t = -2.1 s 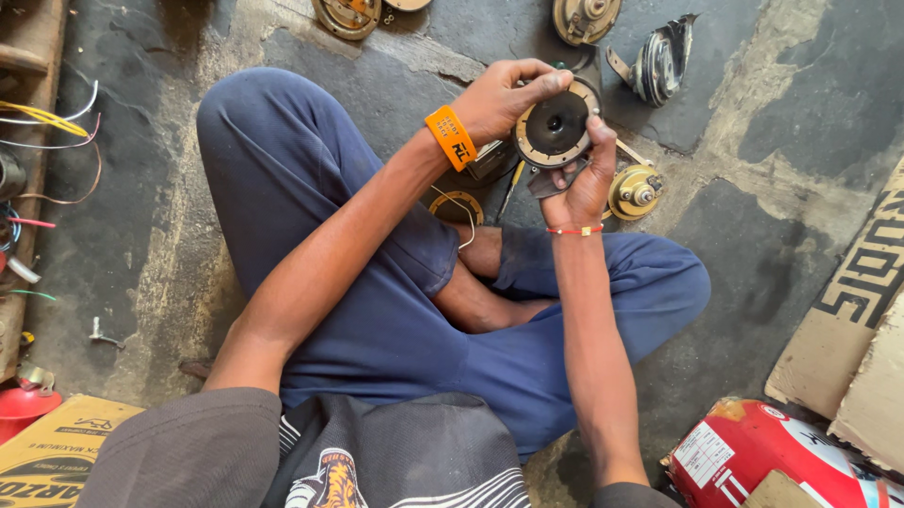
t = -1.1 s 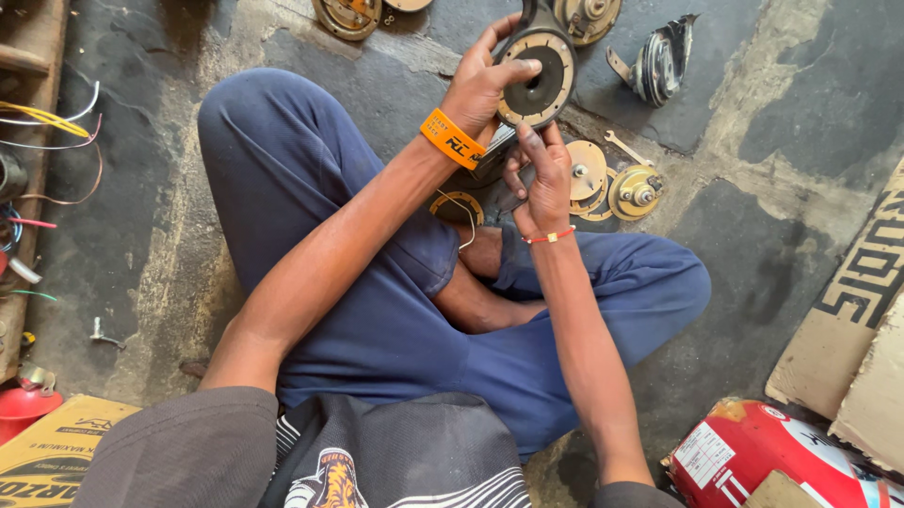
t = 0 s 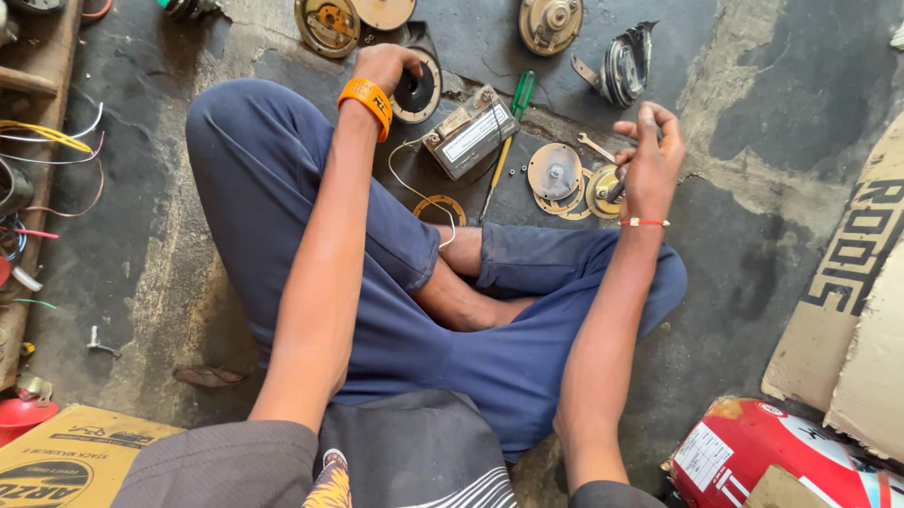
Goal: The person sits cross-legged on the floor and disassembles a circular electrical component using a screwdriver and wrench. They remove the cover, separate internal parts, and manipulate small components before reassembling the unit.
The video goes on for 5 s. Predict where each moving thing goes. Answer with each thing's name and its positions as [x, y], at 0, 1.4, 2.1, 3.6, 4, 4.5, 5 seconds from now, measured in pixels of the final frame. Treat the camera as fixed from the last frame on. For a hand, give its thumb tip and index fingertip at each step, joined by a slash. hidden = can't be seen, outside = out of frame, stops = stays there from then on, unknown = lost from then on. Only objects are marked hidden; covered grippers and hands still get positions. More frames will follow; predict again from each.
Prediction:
black horn housing with tan rim: [412, 85] [368, 72] stops
metal diaphragm disc with center stud: [555, 172] [566, 161] [491, 144] [500, 135] [504, 134] [499, 132] [498, 130]
dark piece of sandpaper: [619, 183] [586, 155] [529, 157] hidden [516, 178] [512, 174] hidden
left hand: [416, 67]/[414, 69] [517, 95]/[509, 79] [501, 75]/[526, 131] [529, 133]/[536, 129] [535, 145]/[533, 118] [532, 144]/[535, 120] [530, 133]/[534, 120]
right hand: [648, 112]/[642, 109] [563, 163]/[570, 150] [526, 154]/[527, 139] [503, 163]/[495, 174] [500, 161]/[499, 174] [495, 158]/[489, 173] [500, 155]/[488, 171]

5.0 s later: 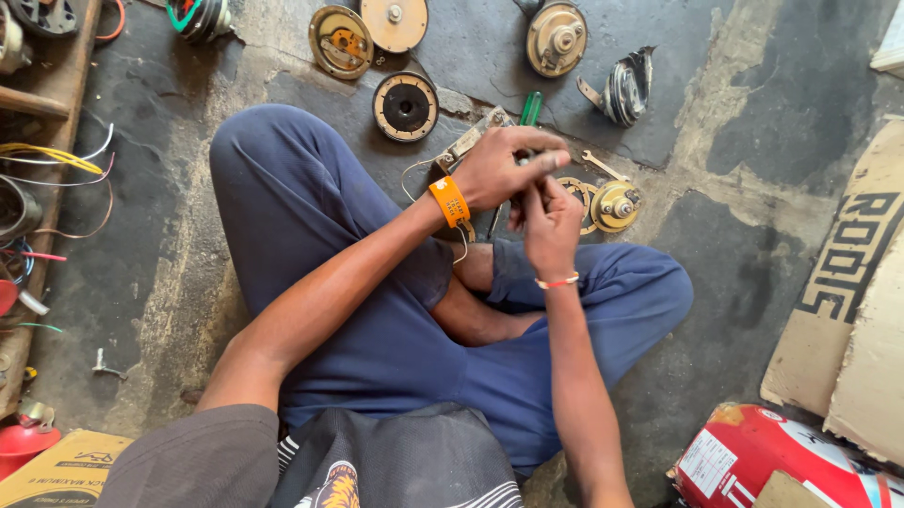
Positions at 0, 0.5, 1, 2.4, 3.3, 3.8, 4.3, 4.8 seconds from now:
metal diaphragm disc with center stud: [535, 159] [540, 160] [546, 160] [515, 139] [525, 154] [540, 153] [557, 167] [556, 166]
dark piece of sandpaper: hidden hidden hidden [547, 172] [528, 185] [540, 184] [544, 208] [537, 203]
left hand: [564, 162]/[565, 149] [568, 168]/[565, 149] [570, 167]/[572, 152] [520, 85]/[545, 127] [539, 105]/[552, 152] [564, 144]/[566, 136] [577, 189]/[582, 149] [577, 183]/[585, 154]
right hand: [530, 180]/[517, 196] [532, 181]/[520, 195] [543, 178]/[528, 195] [551, 166]/[549, 158] [533, 178]/[528, 173] [556, 170]/[540, 183] [563, 174]/[548, 197] [560, 179]/[541, 197]

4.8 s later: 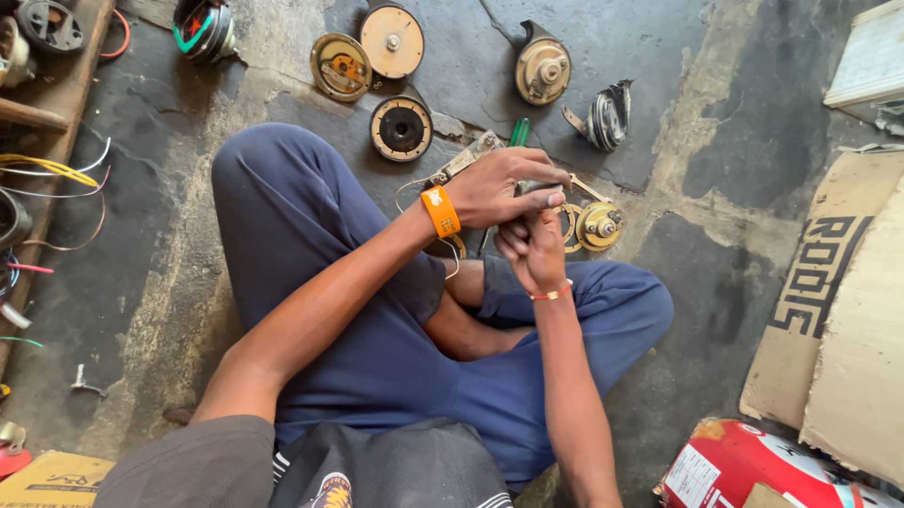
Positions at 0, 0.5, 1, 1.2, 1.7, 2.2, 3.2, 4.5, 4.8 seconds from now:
metal diaphragm disc with center stud: [535, 188] [526, 182] [521, 179] [525, 187] [504, 164] [506, 179] [533, 191] [474, 140] [516, 168]
dark piece of sandpaper: [518, 223] [511, 218] [519, 217] [518, 225] [576, 205] [527, 206] [526, 228] [568, 189] [553, 192]
left hand: [555, 202]/[560, 177] [551, 194]/[547, 175] [546, 184]/[538, 170] [544, 197]/[550, 175] [489, 104]/[541, 153] [509, 119]/[533, 185] [550, 206]/[553, 176] [477, 109]/[511, 124] [505, 150]/[508, 146]
right hand: [539, 202]/[522, 218] [524, 202]/[510, 220] [508, 201]/[503, 212] [531, 202]/[516, 225] [591, 190]/[564, 218] [516, 197]/[525, 190] [539, 199]/[524, 222] [589, 179]/[562, 196] [568, 180]/[546, 201]

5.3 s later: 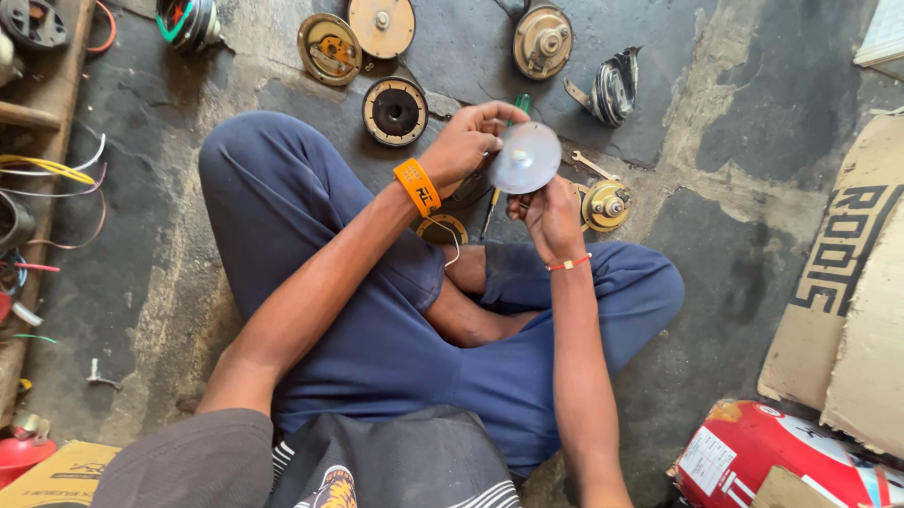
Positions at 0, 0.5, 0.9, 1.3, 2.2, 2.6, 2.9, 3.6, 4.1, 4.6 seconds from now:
black horn housing with tan rim: [394, 111] [394, 111] [394, 111] [394, 111] [394, 111] [394, 111] [401, 116] [477, 79] [506, 142] [512, 138]
metal diaphragm disc with center stud: [524, 157] [518, 148] [429, 90] [380, 83] [520, 158] [552, 154] [548, 157] [561, 161] [591, 163] [596, 162]
dark piece of sandpaper: [525, 202] [519, 185] [531, 171] [512, 213] [503, 215] stops
left hand: [506, 144]/[527, 124] [526, 159]/[542, 121] [436, 64]/[432, 56] [370, 75]/[382, 62] [488, 97]/[496, 101] [393, 95]/[369, 60] [384, 99]/[377, 81] [445, 62]/[449, 55] [492, 113]/[492, 111] [494, 119]/[505, 109]
right hand: [547, 167]/[522, 173] [529, 167]/[511, 180] [548, 159]/[521, 175] [496, 212]/[504, 212] [537, 162]/[530, 154] [567, 164]/[566, 145] [566, 164]/[561, 144] [584, 170]/[585, 153] [621, 176]/[603, 153] [619, 173]/[609, 152]

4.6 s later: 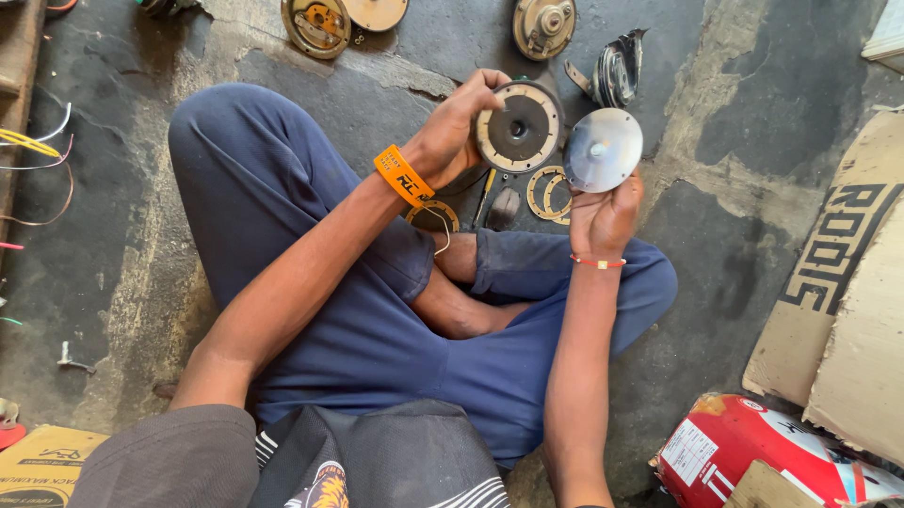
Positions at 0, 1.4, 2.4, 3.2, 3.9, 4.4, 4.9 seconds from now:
black horn housing with tan rim: [518, 127] [544, 148] [546, 149] [520, 108] [475, 78] [437, 53] [423, 77]
metal diaphragm disc with center stud: [602, 150] [548, 148] [548, 149] [526, 109] [478, 77] [439, 50] [424, 78]
left hand: [497, 101]/[510, 91] [525, 179]/[548, 118] [526, 175]/[548, 117] [501, 126]/[519, 76] unknown
right hand: [626, 163]/[616, 140] [554, 157]/[565, 149] [553, 156]/[566, 151] [586, 165]/[583, 170] [491, 222]/[483, 231] [489, 210]/[493, 205] [494, 198]/[498, 200]

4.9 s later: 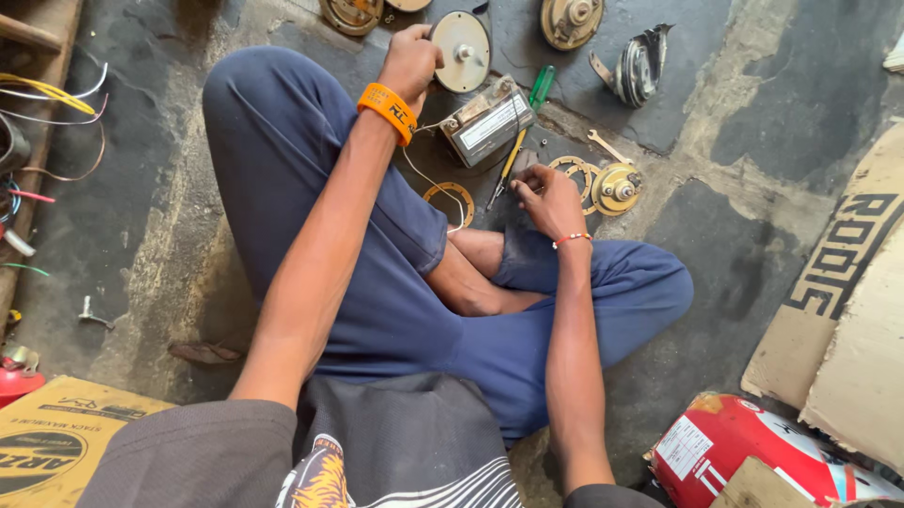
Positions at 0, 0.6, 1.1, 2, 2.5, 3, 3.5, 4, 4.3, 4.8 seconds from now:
dark piece of sandpaper: [524, 164] [524, 164] [524, 164] [524, 164] [577, 189] [586, 205] stops
brass horn coil body: [617, 189] [617, 189] [617, 189] [617, 189] [617, 189] [617, 189] [622, 179] [621, 181] [647, 156] [581, 132]
left hand: [441, 55]/[451, 35] [413, 55]/[426, 49] [415, 61]/[415, 63] [393, 51]/[393, 52] [453, 40]/[447, 41] [493, 36]/[494, 29] [496, 39]/[496, 33] [508, 47]/[510, 40] [543, 88]/[548, 84] [549, 115]/[556, 127]
right hand: [515, 184]/[519, 186] [515, 190]/[520, 192] [516, 195]/[519, 191] [526, 178]/[545, 175] [566, 196]/[569, 181] [516, 186]/[518, 181] [610, 162]/[622, 161] [618, 187]/[634, 183] [654, 169]/[655, 159] [576, 153]/[570, 144]

